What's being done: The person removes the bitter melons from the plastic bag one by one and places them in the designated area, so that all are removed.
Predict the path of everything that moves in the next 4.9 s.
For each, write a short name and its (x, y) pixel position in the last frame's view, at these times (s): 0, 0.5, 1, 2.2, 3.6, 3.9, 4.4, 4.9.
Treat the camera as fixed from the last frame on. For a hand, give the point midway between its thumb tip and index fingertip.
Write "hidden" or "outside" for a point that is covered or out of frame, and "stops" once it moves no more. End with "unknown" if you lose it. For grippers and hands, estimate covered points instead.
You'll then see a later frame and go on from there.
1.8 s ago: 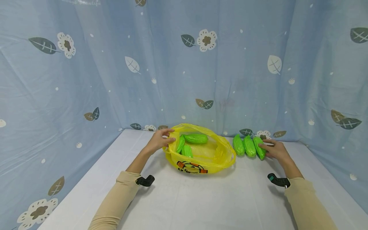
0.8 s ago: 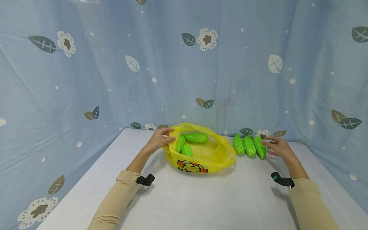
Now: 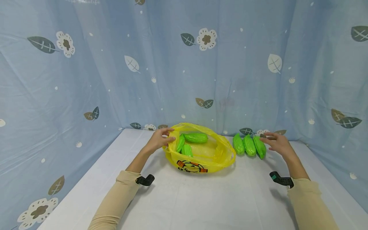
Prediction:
right hand: (264, 136) (258, 132) (251, 131) (238, 128) (221, 129) (219, 131) (217, 133) (213, 135)

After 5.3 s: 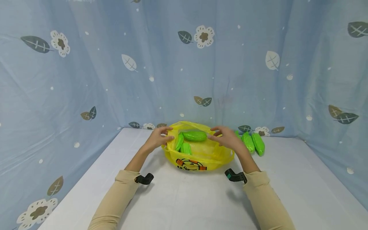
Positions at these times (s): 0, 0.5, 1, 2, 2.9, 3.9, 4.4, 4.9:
right hand: (209, 134) (204, 136) (199, 138) (194, 142) (191, 144) (187, 144) (186, 147) (184, 148)

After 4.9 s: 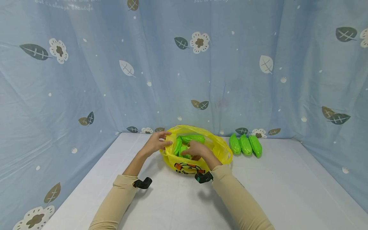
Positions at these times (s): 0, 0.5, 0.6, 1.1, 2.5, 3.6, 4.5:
green bitter melon: (184, 152) (185, 152) (185, 152) (185, 153) (186, 152) (188, 148) (197, 148)
right hand: (183, 152) (181, 152) (181, 152) (181, 152) (183, 149) (185, 143) (196, 140)

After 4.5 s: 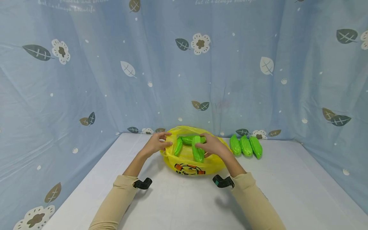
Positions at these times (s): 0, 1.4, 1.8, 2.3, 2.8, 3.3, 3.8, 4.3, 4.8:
green bitter melon: (198, 149) (216, 151) (221, 152) (226, 153) (232, 155) (237, 158) (239, 159) (240, 162) (241, 164)
right hand: (196, 140) (214, 141) (219, 142) (225, 144) (231, 145) (235, 147) (238, 150) (239, 152) (239, 156)

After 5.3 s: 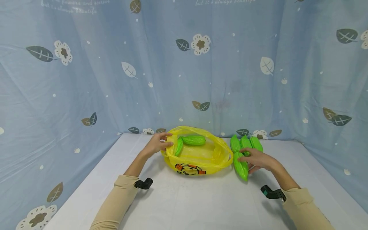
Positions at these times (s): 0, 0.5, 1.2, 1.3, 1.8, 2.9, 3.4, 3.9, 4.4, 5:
right hand: (239, 157) (239, 158) (239, 158) (240, 158) (240, 158) (244, 154) (244, 151) (242, 148) (234, 146) (224, 142)

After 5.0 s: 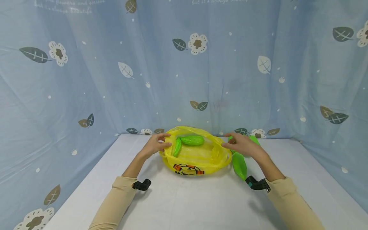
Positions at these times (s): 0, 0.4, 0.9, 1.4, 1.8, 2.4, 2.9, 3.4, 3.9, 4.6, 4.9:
right hand: (222, 141) (213, 140) (207, 139) (201, 141) (198, 144) (194, 148) (191, 148) (190, 146) (189, 145) (188, 142) (187, 142)

